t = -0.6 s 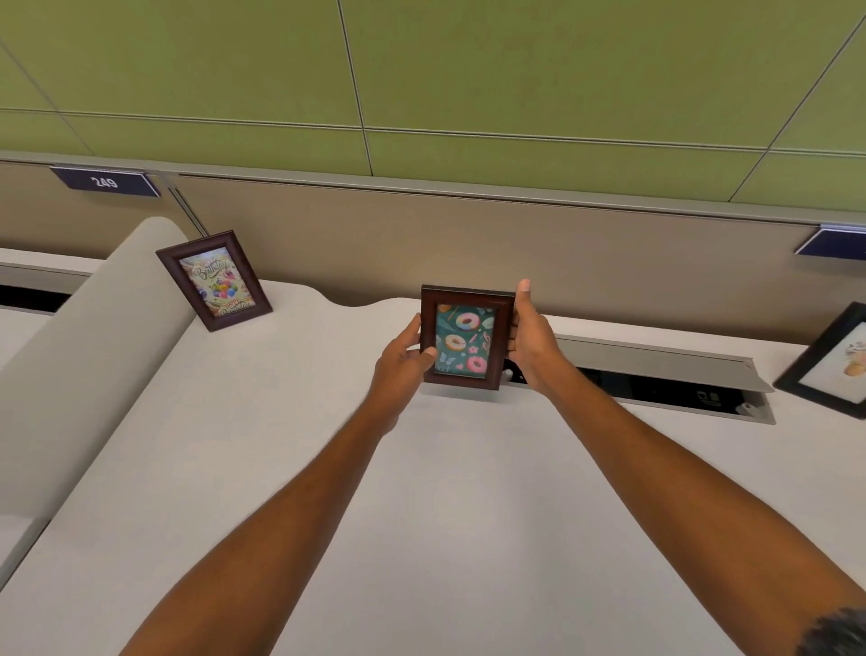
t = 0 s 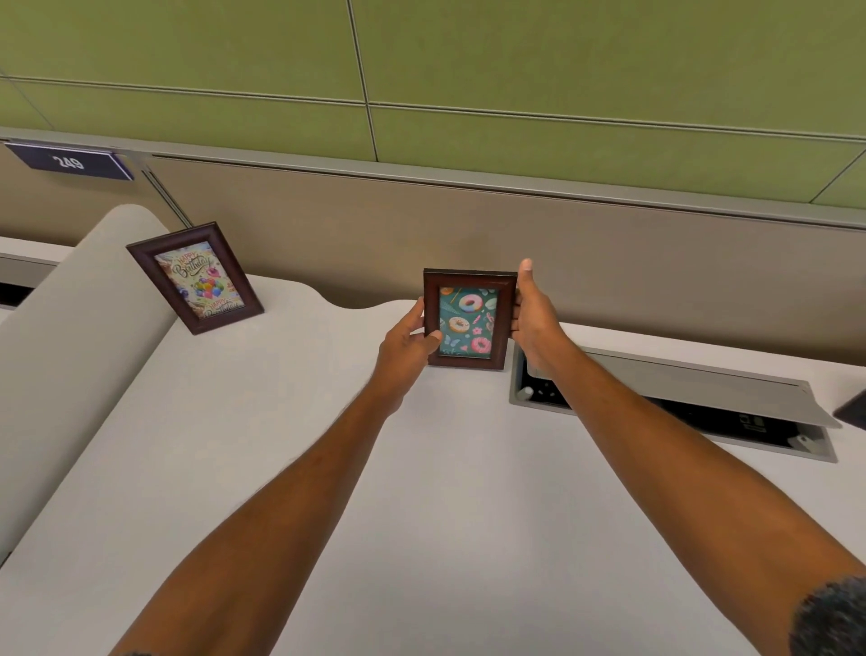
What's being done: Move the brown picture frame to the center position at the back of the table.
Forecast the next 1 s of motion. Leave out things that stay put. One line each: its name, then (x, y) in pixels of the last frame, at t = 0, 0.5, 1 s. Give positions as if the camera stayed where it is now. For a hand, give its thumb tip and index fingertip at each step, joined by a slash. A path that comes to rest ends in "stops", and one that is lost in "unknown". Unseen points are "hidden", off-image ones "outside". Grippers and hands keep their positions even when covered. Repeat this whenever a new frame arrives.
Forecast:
left hand: (436, 328)/(429, 300) (437, 324)/(427, 299) (426, 350)/(402, 328)
right hand: (521, 264)/(489, 292) (524, 264)/(491, 288) (528, 271)/(507, 297)

